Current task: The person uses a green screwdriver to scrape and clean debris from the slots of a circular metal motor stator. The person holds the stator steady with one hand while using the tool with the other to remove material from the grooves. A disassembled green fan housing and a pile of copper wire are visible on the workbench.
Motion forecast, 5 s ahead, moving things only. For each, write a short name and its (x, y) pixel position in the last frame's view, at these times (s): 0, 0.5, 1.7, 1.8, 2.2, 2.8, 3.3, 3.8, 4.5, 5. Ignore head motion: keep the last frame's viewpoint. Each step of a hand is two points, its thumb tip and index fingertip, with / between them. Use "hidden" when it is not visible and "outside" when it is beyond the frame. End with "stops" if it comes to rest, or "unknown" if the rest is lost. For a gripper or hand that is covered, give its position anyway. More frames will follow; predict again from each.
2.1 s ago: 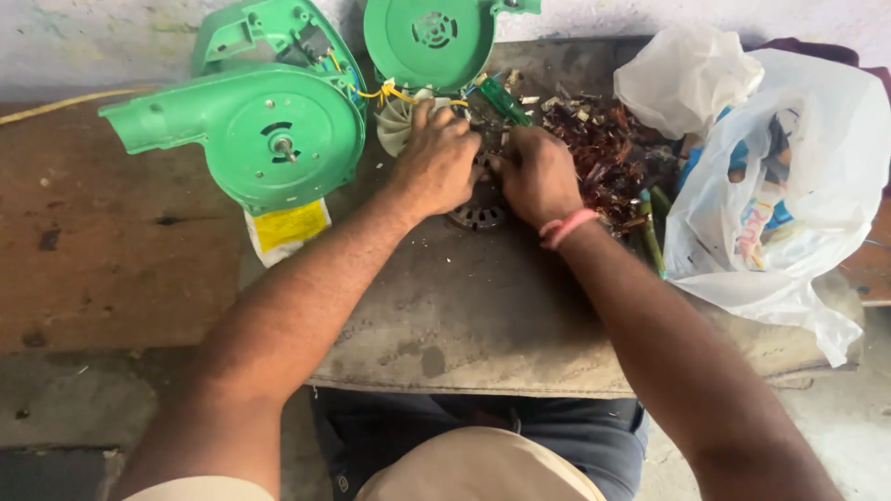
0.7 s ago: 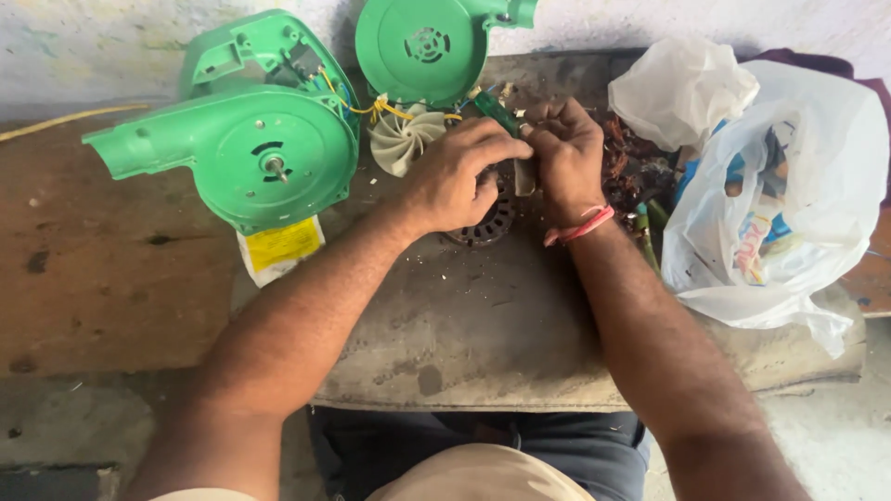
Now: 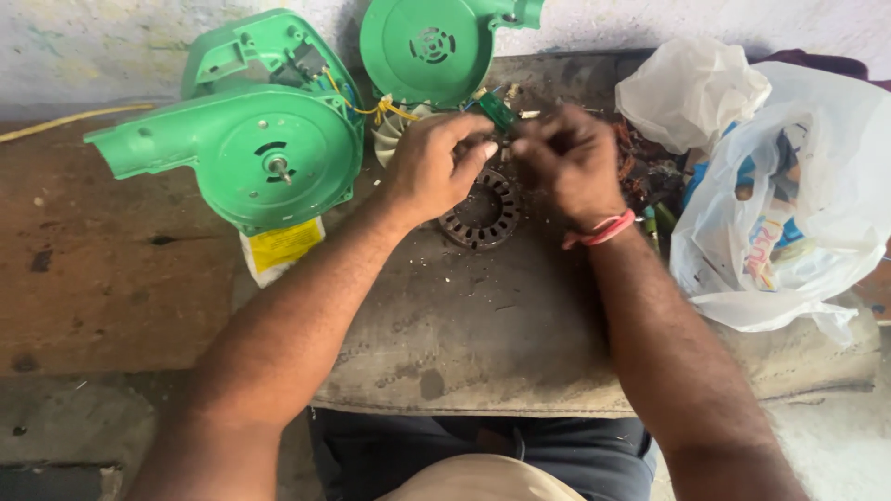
green-handled screwdriver: (512, 127) (512, 127) (512, 127) (512, 127) (512, 127) (512, 127) (512, 127) (512, 127) (554, 65) (593, 122)
thin dark metal blade: (510, 145) hidden hidden hidden hidden hidden hidden hidden (528, 237) (528, 237)
left hand: (491, 149)/(490, 130) (480, 185)/(467, 165) (461, 184)/(461, 166) (462, 187)/(461, 170) (462, 182)/(464, 165) (458, 180)/(458, 167) (457, 180)/(458, 164) (459, 186)/(458, 166) (474, 190)/(461, 162) (476, 196)/(460, 164)
right hand: (524, 143)/(539, 142) (535, 117)/(542, 113) (504, 192)/(521, 187) (495, 169)/(512, 165) (496, 168)/(511, 161) (502, 191)/(519, 186) (504, 208)/(515, 196) (538, 207)/(538, 204) (594, 99)/(597, 74) (532, 155)/(534, 141)

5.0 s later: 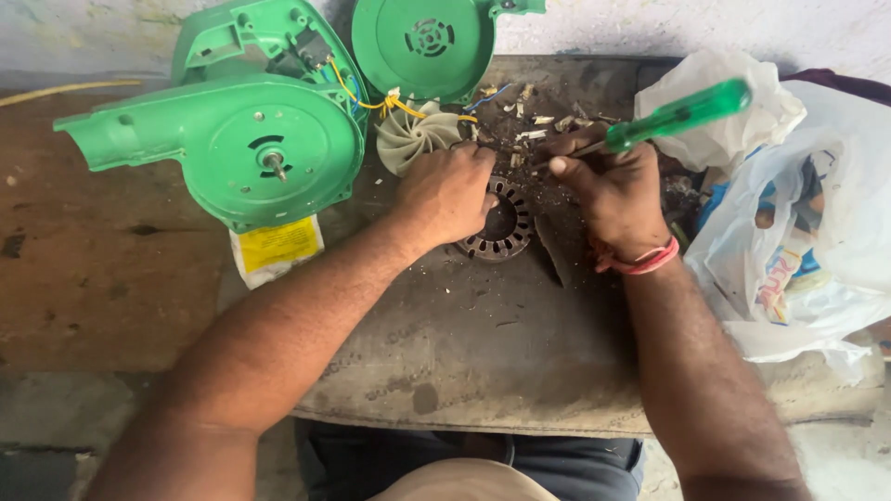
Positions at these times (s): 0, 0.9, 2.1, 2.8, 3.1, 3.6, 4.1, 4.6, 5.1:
green-handled screwdriver: (622, 136) (572, 146) (570, 146) (574, 144) (569, 142) (570, 146) (560, 140) (571, 141) (611, 112)
left hand: (491, 203)/(476, 169) (490, 201)/(477, 168) (492, 200)/(479, 167) (491, 200)/(477, 166) (491, 199)/(476, 168) (494, 201)/(478, 168) (495, 199)/(481, 172) (491, 198)/(478, 168) (511, 186)/(497, 151)
right hand: (555, 166)/(558, 151) (526, 184)/(532, 182) (529, 186)/(538, 184) (530, 184)/(536, 180) (528, 180)/(536, 178) (529, 183)/(533, 181) (526, 176)/(533, 174) (521, 170)/(527, 165) (547, 149)/(552, 152)

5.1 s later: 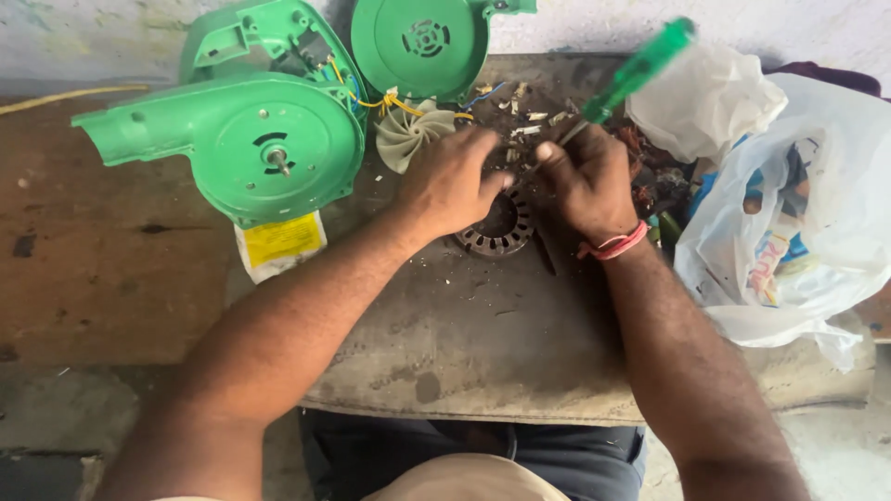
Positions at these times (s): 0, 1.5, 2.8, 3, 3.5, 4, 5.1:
green-handled screwdriver: (600, 107) (500, 105) (502, 122) stops
left hand: (507, 181)/(492, 148) (524, 158)/(511, 135) (533, 175)/(519, 153) (529, 167)/(511, 148) (534, 170)/(518, 151) (540, 175)/(525, 148) (534, 167)/(517, 151)
right hand: (540, 145)/(546, 147) (545, 166)/(537, 155) (539, 163)/(540, 154) stops

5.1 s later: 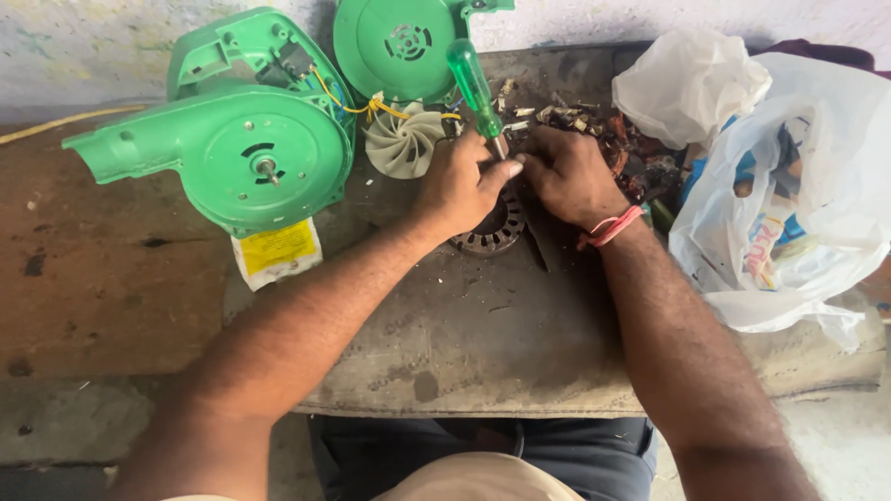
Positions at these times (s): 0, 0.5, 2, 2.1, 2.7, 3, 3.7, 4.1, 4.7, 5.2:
green-handled screwdriver: (489, 121) (491, 130) (617, 130) (634, 121) (601, 121) (581, 128) (568, 181) (565, 172) (565, 168) (573, 189)
round slotted metal stator: (486, 217) (486, 217) (486, 217) (486, 217) (474, 212) stops
left hand: (518, 164)/(501, 149) (522, 171)/(506, 156) (512, 172)/(479, 162) (500, 196)/(484, 161) (466, 194)/(445, 173) (476, 192)/(456, 159) (467, 191)/(457, 165) stops
right hand: (523, 159)/(526, 152) (522, 161)/(524, 150) (549, 141)/(551, 141) (558, 130)/(562, 132) (534, 144)/(537, 145) (526, 154)/(536, 153) (514, 185)/(527, 179) (517, 179)/(529, 177) (518, 181)/(528, 179) (511, 182)/(520, 181)

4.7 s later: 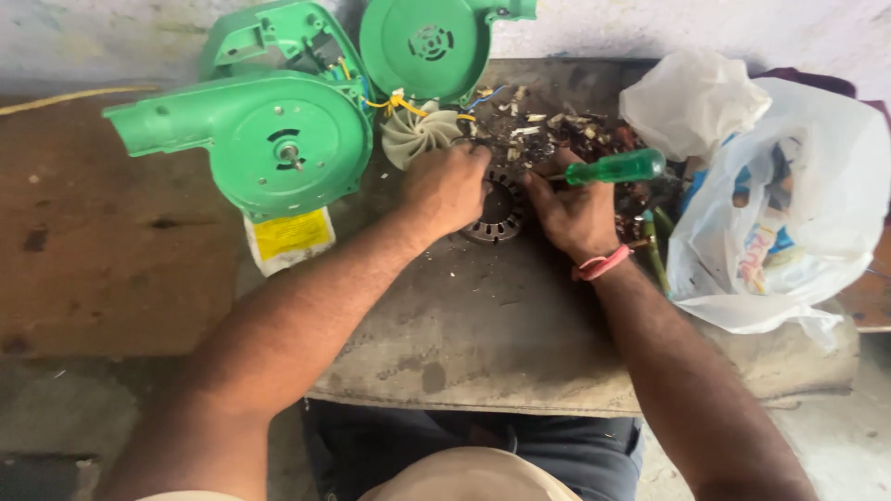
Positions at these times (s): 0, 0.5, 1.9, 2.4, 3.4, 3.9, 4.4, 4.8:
green-handled screwdriver: (583, 173) (591, 192) (584, 180) (592, 191) (595, 191) (582, 188) (586, 183) (579, 182)

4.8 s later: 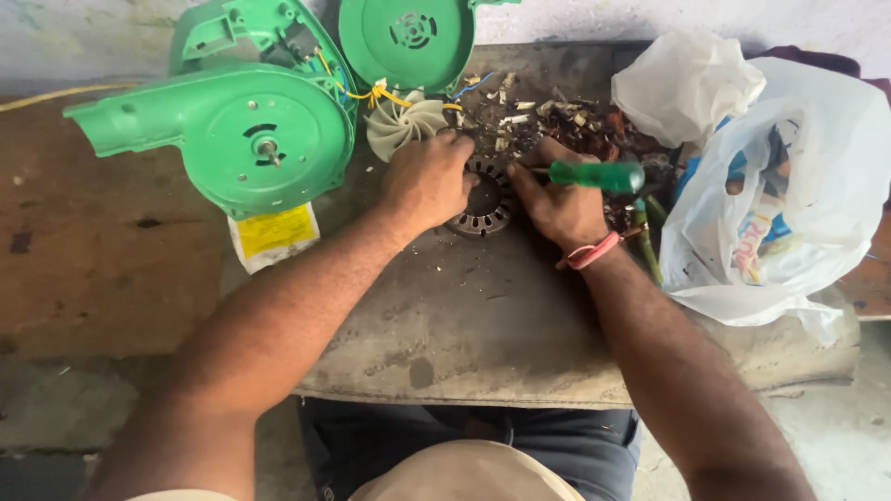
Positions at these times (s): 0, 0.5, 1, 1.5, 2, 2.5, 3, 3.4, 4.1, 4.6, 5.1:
green-handled screwdriver: (565, 173) (578, 174) (566, 183) (620, 138) (524, 148) (495, 144) stops
left hand: (480, 183)/(466, 158) (478, 184)/(468, 155) (478, 181)/(467, 151) (480, 182)/(468, 154) (474, 182)/(463, 148) (474, 182)/(462, 155) (474, 181)/(465, 156) (467, 175)/(466, 159) (461, 173)/(463, 155) (465, 172)/(466, 162) (474, 182)/(464, 164)
right hand: (521, 174)/(536, 177) (520, 172)/(530, 172) (517, 178)/(529, 176) (576, 139)/(583, 157) (549, 181)/(559, 175) (532, 187)/(530, 181) (503, 160)/(522, 157) (500, 157)/(522, 158) (507, 193)/(526, 192) (500, 182)/(520, 180) (495, 164)/(517, 162)

